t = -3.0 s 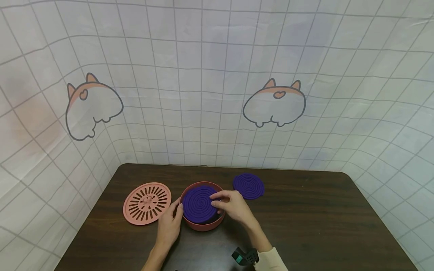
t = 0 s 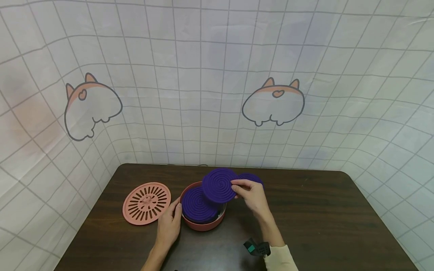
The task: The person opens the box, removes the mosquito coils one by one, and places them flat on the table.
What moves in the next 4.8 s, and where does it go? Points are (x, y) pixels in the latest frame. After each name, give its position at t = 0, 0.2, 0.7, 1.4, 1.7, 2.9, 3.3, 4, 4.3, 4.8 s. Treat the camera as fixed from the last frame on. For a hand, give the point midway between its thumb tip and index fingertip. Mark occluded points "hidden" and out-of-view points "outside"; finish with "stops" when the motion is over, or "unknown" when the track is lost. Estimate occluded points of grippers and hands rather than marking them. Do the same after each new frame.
purple spiral mosquito coil: (220, 185) (223, 183) (233, 179) (244, 176) (248, 175) (265, 177) (269, 178) (276, 180) (279, 182) (280, 183)
right hand: (230, 183) (233, 182) (242, 178) (252, 176) (256, 176) (270, 179) (274, 180) (280, 182) (282, 183) (284, 185)

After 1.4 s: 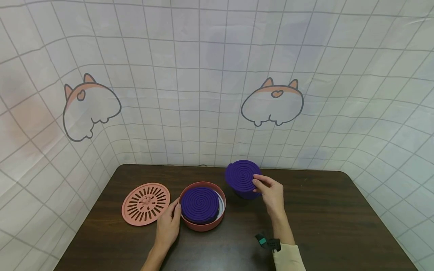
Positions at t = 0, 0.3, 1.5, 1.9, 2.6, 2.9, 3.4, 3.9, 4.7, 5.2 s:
purple spiral mosquito coil: (243, 176) (247, 175) (264, 177) (269, 178) (276, 180) (278, 182) (280, 183) stops
right hand: (251, 176) (256, 176) (270, 179) (273, 180) (279, 182) (282, 183) (283, 185) (283, 186) (284, 188) (284, 190)

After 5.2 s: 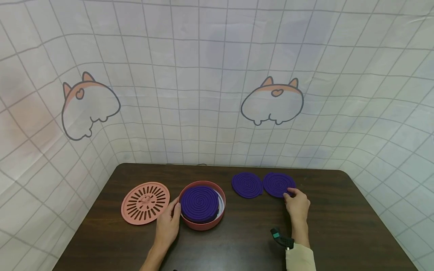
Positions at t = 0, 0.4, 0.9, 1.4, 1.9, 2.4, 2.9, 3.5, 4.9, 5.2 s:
right hand: (283, 189) (283, 190) (283, 190) (286, 184) (287, 180) (286, 177) (281, 176) (274, 174) (251, 174) (244, 176)

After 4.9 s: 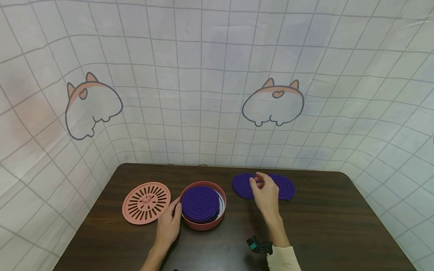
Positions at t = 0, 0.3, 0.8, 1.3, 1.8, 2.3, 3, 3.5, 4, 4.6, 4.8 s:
right hand: (252, 174) (245, 176) (234, 180) (221, 186) (215, 190) (215, 194) (214, 194) (212, 195) (211, 193) (208, 193) (206, 196)

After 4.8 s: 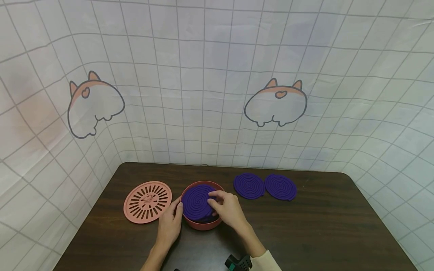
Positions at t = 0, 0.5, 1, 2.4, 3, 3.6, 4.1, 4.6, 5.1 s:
purple spiral mosquito coil: (199, 202) (199, 203) (201, 200) (213, 189) (221, 186) (230, 181) (241, 178) (252, 178) (264, 176)
right hand: (208, 196) (207, 198) (210, 196) (222, 186) (230, 182) (239, 178) (250, 177) (261, 177) (271, 175)

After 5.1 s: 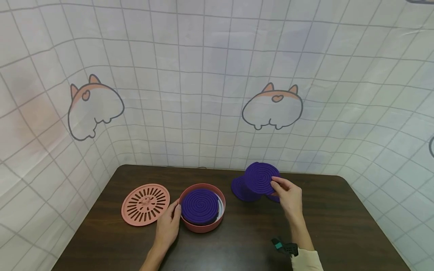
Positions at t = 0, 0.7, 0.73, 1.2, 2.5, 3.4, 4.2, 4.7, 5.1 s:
purple spiral mosquito coil: (262, 178) (279, 178) (279, 178) (287, 178) (304, 183) (310, 189) stops
right hand: (269, 178) (285, 178) (285, 178) (293, 179) (306, 185) (311, 190) (311, 193) stops

